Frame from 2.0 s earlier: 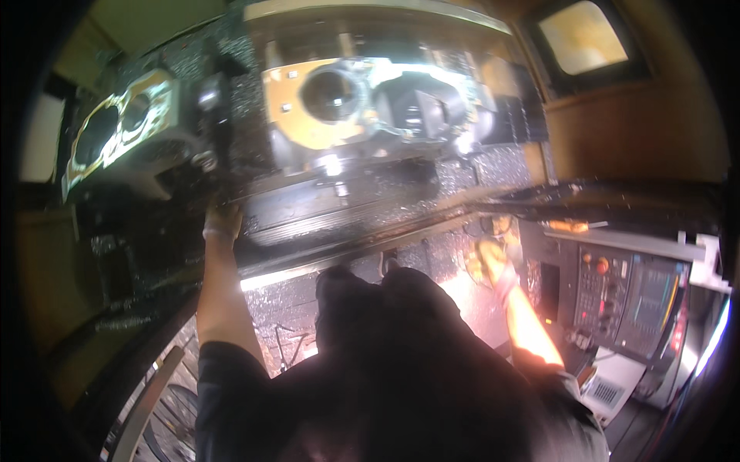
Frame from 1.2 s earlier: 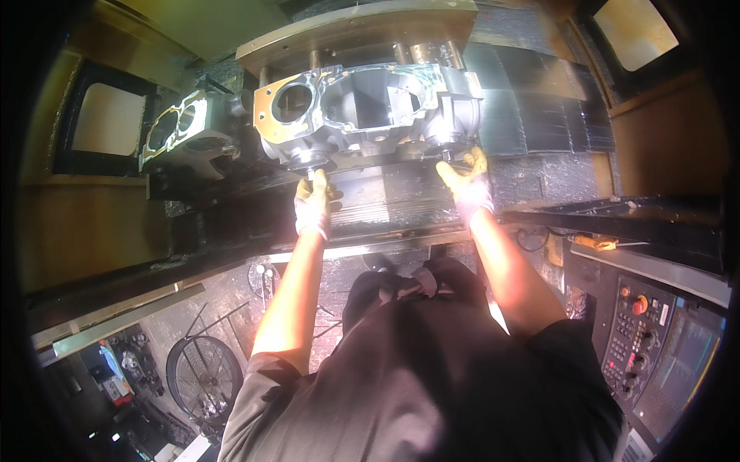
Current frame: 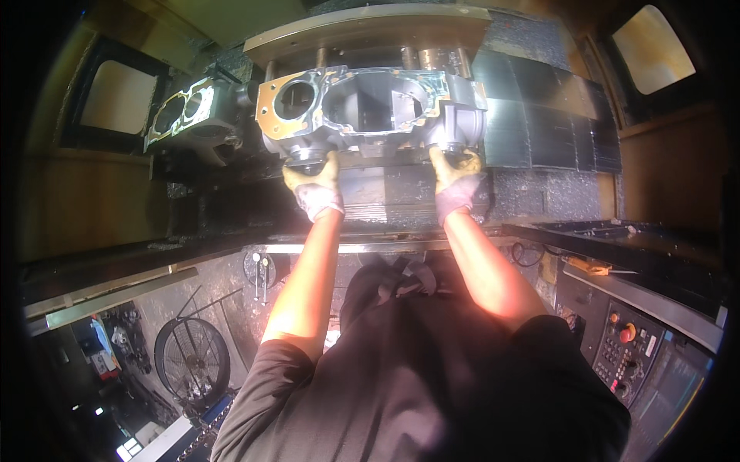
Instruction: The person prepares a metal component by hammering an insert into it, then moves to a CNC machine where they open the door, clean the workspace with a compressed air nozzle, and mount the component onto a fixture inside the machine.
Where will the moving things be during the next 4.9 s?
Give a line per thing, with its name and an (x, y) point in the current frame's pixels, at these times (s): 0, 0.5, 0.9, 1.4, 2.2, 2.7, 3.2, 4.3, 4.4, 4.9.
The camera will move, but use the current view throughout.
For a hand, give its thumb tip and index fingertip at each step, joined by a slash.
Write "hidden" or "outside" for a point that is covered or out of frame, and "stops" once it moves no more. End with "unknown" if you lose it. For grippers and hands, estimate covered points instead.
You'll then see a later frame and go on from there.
dark metal clamp plate: (309, 164) (330, 187) (415, 179) (427, 168) (349, 217) (280, 240) hidden hidden hidden hidden
dark metal clamp plate: (456, 155) (452, 156) (442, 156) (440, 162) (365, 233) (288, 239) hidden hidden hidden hidden
left hand: (333, 152)/(291, 157) (349, 195)/(329, 171) (431, 199)/(411, 158) (449, 180)/(425, 152) (367, 217)/(357, 200) (283, 236)/(292, 222) (265, 170)/(266, 159) (264, 167)/(266, 156) (267, 167)/(268, 157) (241, 151)/(250, 144)
right hand: (431, 148)/(461, 146) (430, 159)/(471, 148) (452, 163)/(445, 161) (433, 163)/(452, 149) (381, 226)/(398, 231) (307, 238)/(312, 240) (404, 271)/(408, 266) (441, 275)/(445, 271) (447, 273)/(452, 269) (518, 147)/(502, 146)

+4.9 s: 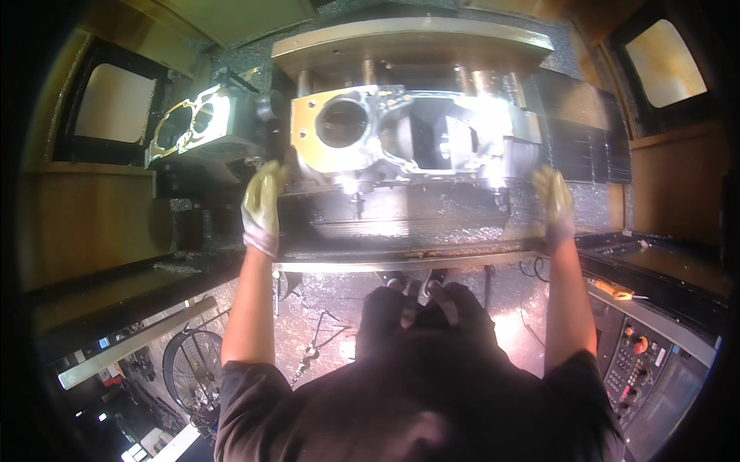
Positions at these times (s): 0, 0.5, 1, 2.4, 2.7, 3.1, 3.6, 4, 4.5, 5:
large machined metal housing with oval opening: (414, 136) (412, 139) (417, 135) (442, 248) (458, 269) (448, 264) (440, 250) (456, 244) (440, 229) (428, 224)
left hand: (266, 177)/(274, 167) (282, 134)/(300, 127) (299, 128)/(310, 118) (314, 245)/(330, 232) (347, 260)/(364, 247) (381, 241)/(397, 237) (374, 230)/(394, 231) (392, 241)/(397, 234) (387, 233)/(378, 226) (375, 223)/(372, 216)
right hand: (560, 176)/(540, 171) (530, 130)/(510, 133) (525, 124)/(508, 126) (550, 232)/(542, 220) (563, 253)/(555, 249) (543, 259)/(541, 268) (536, 251)/(537, 249) (547, 225)/(552, 228) (505, 210)/(508, 209) (488, 210)/(486, 213)

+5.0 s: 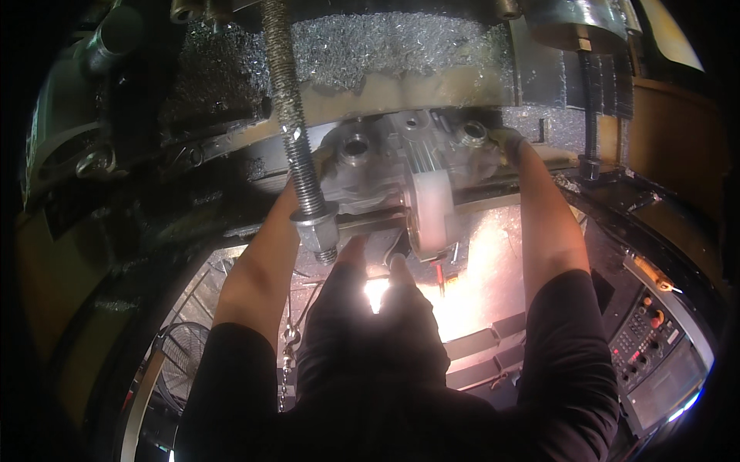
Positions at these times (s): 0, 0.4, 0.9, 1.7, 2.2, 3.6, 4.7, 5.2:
orange air blow gun with thin nozzle: (653, 275) (653, 275) (653, 275) (688, 307) (524, 330) (536, 298) (489, 222) (449, 297)
left hand: (335, 165)/(329, 155) (313, 169)/(311, 157) (260, 246)/(256, 243) (509, 288)/(500, 246) (534, 312)/(521, 298) (330, 341)/(323, 334) (374, 364)/(365, 361) (378, 356)/(374, 353)
right hand: (486, 136)/(482, 140) (501, 161)/(496, 160) (577, 218)/(581, 215) (632, 262)/(622, 227) (512, 338)/(519, 320) (534, 304)/(521, 296) (468, 212)/(462, 213) (446, 276)/(450, 257)

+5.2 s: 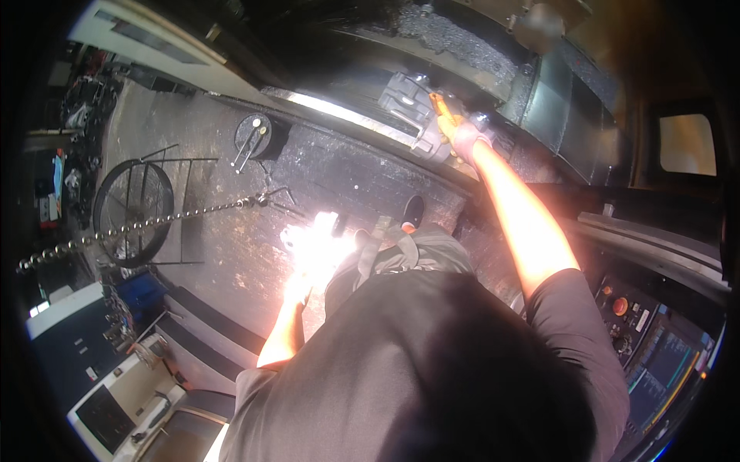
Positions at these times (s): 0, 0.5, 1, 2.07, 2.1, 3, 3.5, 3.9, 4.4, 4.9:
orange air blow gun with thin nozzle: (441, 106) (397, 127) (403, 175) (496, 246) (494, 243) (484, 165) (503, 235) (482, 243) (498, 217) (477, 215)
left hand: (312, 272)/(309, 272) (308, 293)/(309, 294) (292, 304)/(291, 305) (288, 263)/(284, 261) (288, 263)/(284, 261) (333, 281)/(325, 277) (303, 288)/(297, 287) (284, 263)/(280, 262) (283, 262)/(280, 255) (310, 279)/(305, 274)
right hand: (440, 119)/(443, 129) (397, 145)/(404, 141) (410, 194)/(414, 193) (495, 259)/(485, 264) (495, 257)/(485, 262) (485, 185)/(484, 186) (498, 260)/(490, 258) (469, 263)/(464, 261) (490, 227)/(480, 228) (478, 228)/(475, 233)

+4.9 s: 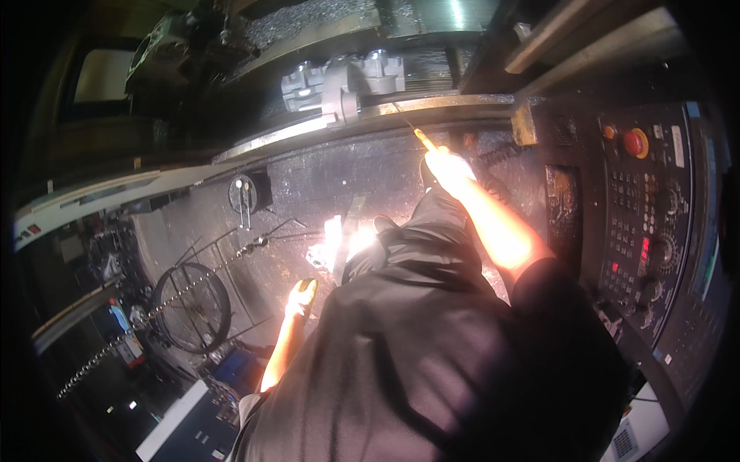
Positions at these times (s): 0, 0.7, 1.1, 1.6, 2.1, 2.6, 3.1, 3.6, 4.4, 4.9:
orange air blow gun with thin nozzle: (425, 142) (445, 127) (409, 69) (394, 17) (360, 33) (321, 44) (265, 84) (268, 88) (366, 156) (455, 147)
left hand: (316, 284)/(314, 282) (322, 295)/(320, 295) (334, 294)/(334, 295) (352, 304)/(355, 307) (361, 315)/(364, 318) (368, 319)/(370, 321) (368, 316)/(372, 317) (389, 325)/(394, 326) (336, 296)/(340, 296) (320, 280)/(318, 278)
right hand: (431, 154)/(440, 160) (445, 145)/(454, 149) (408, 79)/(424, 92) (395, 26)/(410, 34) (358, 41)/(374, 48) (323, 51)/(338, 57) (272, 91)/(289, 80) (278, 98)/(290, 84) (384, 178)/(389, 172) (459, 164)/(456, 172)

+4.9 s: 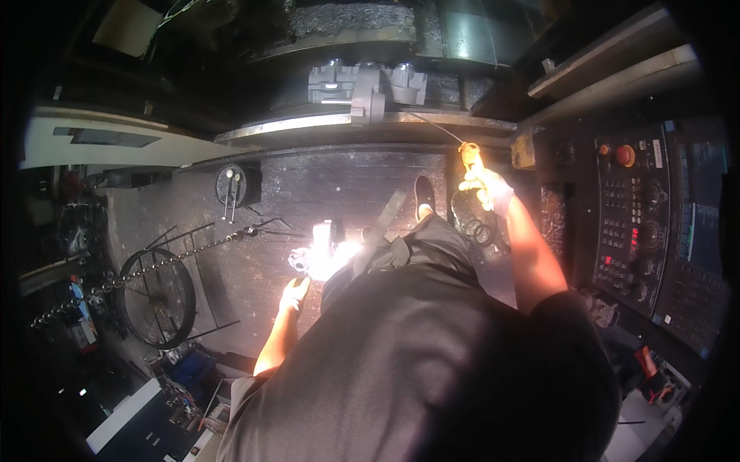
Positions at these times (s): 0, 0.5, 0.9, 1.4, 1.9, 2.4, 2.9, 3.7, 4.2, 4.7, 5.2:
orange air blow gun with thin nozzle: (471, 156) (448, 133) (465, 141) (437, 149) (469, 102) (413, 56) (370, 53) (476, 154) (470, 116) (463, 82) (425, 57)
left hand: (309, 279)/(304, 279) (312, 289)/(304, 289) (319, 288)/(312, 287) (313, 273)/(308, 274) (322, 288)/(319, 288) (336, 302)/(331, 307) (349, 303)/(343, 309) (309, 280)/(309, 281) (302, 274)/(300, 276) (320, 266)/(314, 269) (323, 263)/(320, 267)
right hand: (472, 170)/(468, 178) (454, 139)/(449, 151) (466, 150)/(459, 161) (442, 162)/(448, 166) (468, 115)/(469, 125) (413, 66)/(424, 75) (372, 63)/(382, 68) (473, 170)/(473, 175) (468, 128)/(468, 137) (460, 90)/(466, 101) (425, 65)/(431, 77)

